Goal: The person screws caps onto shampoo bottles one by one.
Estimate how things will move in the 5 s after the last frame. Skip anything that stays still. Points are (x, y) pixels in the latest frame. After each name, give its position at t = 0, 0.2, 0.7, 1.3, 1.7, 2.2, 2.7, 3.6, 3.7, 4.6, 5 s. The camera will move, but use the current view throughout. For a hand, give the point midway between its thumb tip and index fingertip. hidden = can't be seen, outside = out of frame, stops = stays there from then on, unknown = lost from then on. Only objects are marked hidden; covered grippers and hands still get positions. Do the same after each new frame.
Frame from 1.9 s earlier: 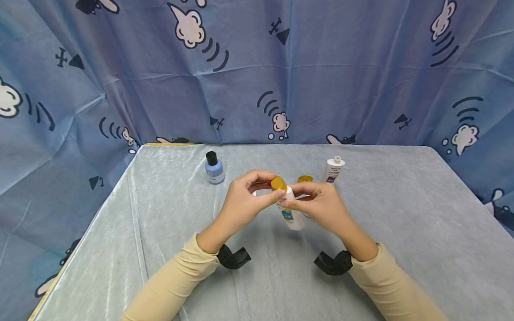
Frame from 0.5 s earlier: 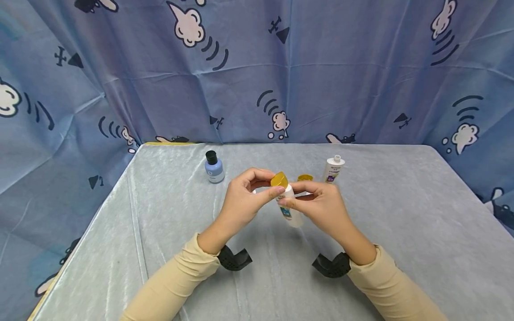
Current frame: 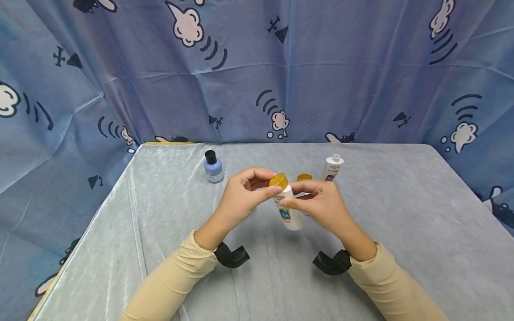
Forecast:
white shampoo bottle with teal label: (288, 208) (288, 210) (288, 209) (289, 208) (290, 211) (290, 216) (289, 217) (286, 182) (282, 174) (265, 167) (263, 170)
yellow bottle cap: (279, 181) (279, 182) (280, 180) (280, 182) (280, 185) (281, 188) (280, 189) (280, 155) (278, 150) (264, 146) (262, 151)
left hand: (287, 185) (287, 185) (288, 182) (288, 183) (288, 185) (288, 187) (288, 187) (285, 158) (283, 152) (270, 146) (269, 150)
right hand: (290, 196) (291, 196) (292, 195) (291, 196) (292, 198) (293, 200) (292, 201) (290, 166) (287, 160) (273, 154) (272, 159)

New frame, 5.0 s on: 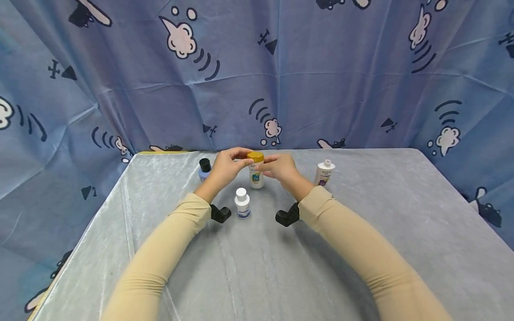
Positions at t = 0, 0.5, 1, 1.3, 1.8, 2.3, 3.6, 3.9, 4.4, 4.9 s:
left hand: (263, 156) (261, 160) (263, 149) (279, 154) (298, 167) (307, 172) (309, 181) (309, 183) stops
right hand: (265, 165) (264, 168) (275, 159) (293, 153) (324, 152) (345, 156) (329, 174) stops

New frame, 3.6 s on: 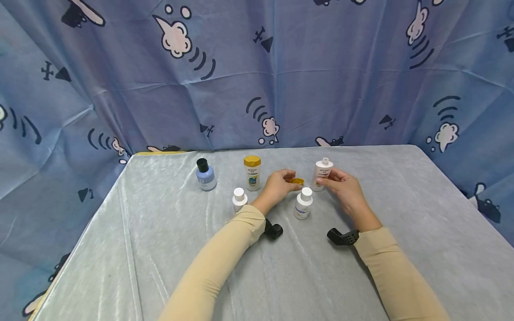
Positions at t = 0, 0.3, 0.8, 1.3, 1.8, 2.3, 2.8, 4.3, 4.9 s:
white shampoo bottle with purple label: (321, 175) (321, 175) (322, 175) (322, 175) (322, 172) (320, 170) (317, 173) (295, 201) (292, 206)
yellow bottle cap: (297, 182) (297, 183) (298, 183) (298, 184) (296, 174) (293, 167) (288, 171) (265, 179) (266, 186)
left hand: (307, 179) (307, 181) (307, 183) (307, 184) (306, 174) (304, 168) (296, 171) (272, 176) (275, 183)
right hand: (328, 172) (328, 172) (328, 173) (329, 173) (328, 169) (326, 166) (322, 170) (297, 197) (293, 202)

